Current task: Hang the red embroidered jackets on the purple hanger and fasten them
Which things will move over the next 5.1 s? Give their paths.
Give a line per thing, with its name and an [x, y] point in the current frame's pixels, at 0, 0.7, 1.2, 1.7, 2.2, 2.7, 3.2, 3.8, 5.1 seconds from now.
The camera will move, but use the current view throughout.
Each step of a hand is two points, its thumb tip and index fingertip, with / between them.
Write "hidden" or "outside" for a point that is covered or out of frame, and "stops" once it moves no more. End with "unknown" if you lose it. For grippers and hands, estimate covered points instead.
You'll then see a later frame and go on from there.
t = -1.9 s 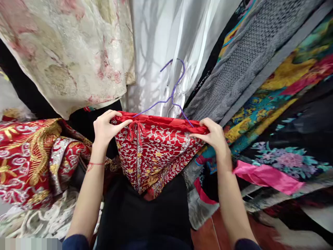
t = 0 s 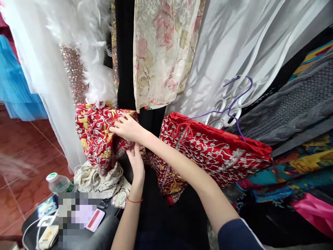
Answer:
red jacket with gold embroidery: [104, 135] [122, 123] [158, 181] [159, 136] [174, 150] [179, 149] [179, 147] [178, 145] [161, 138]
left hand: [138, 142]/[139, 144] [130, 137]/[131, 136] [146, 139]/[142, 150] [160, 142]/[153, 147] [196, 114]/[192, 105] [213, 112]/[205, 121] unknown
right hand: [116, 130]/[112, 130] [148, 114]/[147, 106] [143, 123]/[142, 122] [185, 96]/[180, 92] [219, 109]/[212, 107] [233, 125]/[232, 129] [231, 130]/[232, 130] [237, 126]/[235, 129] [254, 133]/[252, 139]

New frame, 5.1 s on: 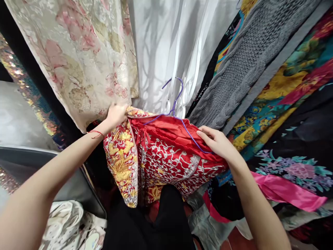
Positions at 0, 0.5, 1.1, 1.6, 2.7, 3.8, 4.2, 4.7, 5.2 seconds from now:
red jacket with gold embroidery: [122, 156] [117, 160] [122, 155] [138, 156] [159, 142] [151, 144] [164, 144] [158, 148] [169, 145]
left hand: [125, 116]/[127, 112] [117, 138]/[111, 135] [125, 113]/[122, 118] [155, 127]/[146, 131] [202, 136]/[195, 123] [198, 148]/[201, 147] [200, 141]/[200, 142] [198, 154]/[198, 153] [186, 140]/[187, 140]
right hand: [196, 133]/[197, 138] [188, 135]/[191, 142] [191, 139]/[197, 147] [248, 132]/[245, 138] [246, 145]/[244, 155] [222, 142]/[216, 153] [242, 144]/[232, 155] [219, 146]/[213, 153] [223, 126]/[230, 138]

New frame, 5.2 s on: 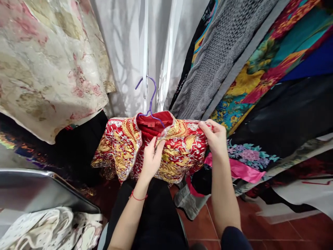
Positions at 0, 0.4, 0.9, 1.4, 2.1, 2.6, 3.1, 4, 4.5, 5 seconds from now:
red jacket with gold embroidery: [148, 147] [147, 150] [145, 154] [143, 153] [145, 153] [146, 152] [146, 150] [147, 147] [150, 138] [151, 138]
left hand: [163, 142]/[165, 140] [149, 148]/[150, 147] [138, 158]/[139, 155] [116, 119]/[118, 123] [137, 118]/[138, 119] [137, 128]/[131, 124] [142, 141]/[140, 148] [131, 174]/[131, 177] [134, 180]/[135, 179] [138, 183]/[141, 182]
right hand: [196, 126]/[202, 135] [189, 157]/[191, 158] [184, 151]/[196, 145] [170, 125]/[172, 126] [163, 119]/[163, 123] [166, 126]/[167, 124] [152, 140]/[152, 142] [145, 182]/[145, 185] [152, 181]/[150, 181] [150, 185]/[150, 186]

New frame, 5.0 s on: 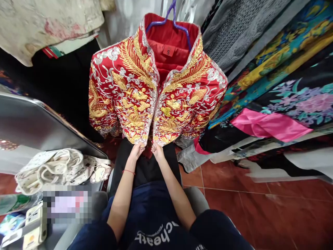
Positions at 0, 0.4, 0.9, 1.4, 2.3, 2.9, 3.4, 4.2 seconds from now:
left hand: [141, 139]/[143, 138] [142, 141]/[143, 140] [148, 143]/[147, 142] [150, 142]/[149, 141] [150, 142]/[149, 140] [151, 143]/[149, 141] [151, 143]/[149, 142] [149, 144]/[148, 141]

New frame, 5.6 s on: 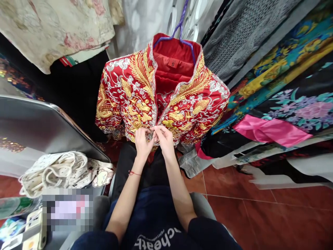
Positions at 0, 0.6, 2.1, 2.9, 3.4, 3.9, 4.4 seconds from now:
left hand: [152, 135]/[148, 135] [158, 130]/[158, 133] [113, 63]/[110, 80] [147, 74]/[132, 68] [145, 80]/[132, 78] [153, 101]/[142, 93] [154, 128]/[150, 137]
right hand: [155, 127]/[152, 132] [164, 90]/[158, 99] [208, 78]/[217, 94] [170, 95]/[171, 101] [164, 85]/[160, 98] [159, 112]/[157, 121] [154, 133]/[154, 139]

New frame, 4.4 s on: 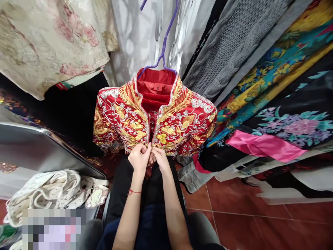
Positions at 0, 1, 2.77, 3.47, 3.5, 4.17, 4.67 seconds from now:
red jacket with gold embroidery: [155, 118] [158, 119] [174, 133] [182, 142] [182, 142] [189, 159] [221, 195]
left hand: [149, 143]/[145, 153] [135, 149]/[134, 155] unknown
right hand: [149, 148]/[149, 154] [149, 156]/[149, 160] [191, 97]/[188, 100] [199, 103]/[195, 107] [199, 104]/[195, 107] [216, 128]/[208, 129] [291, 183]/[263, 174]

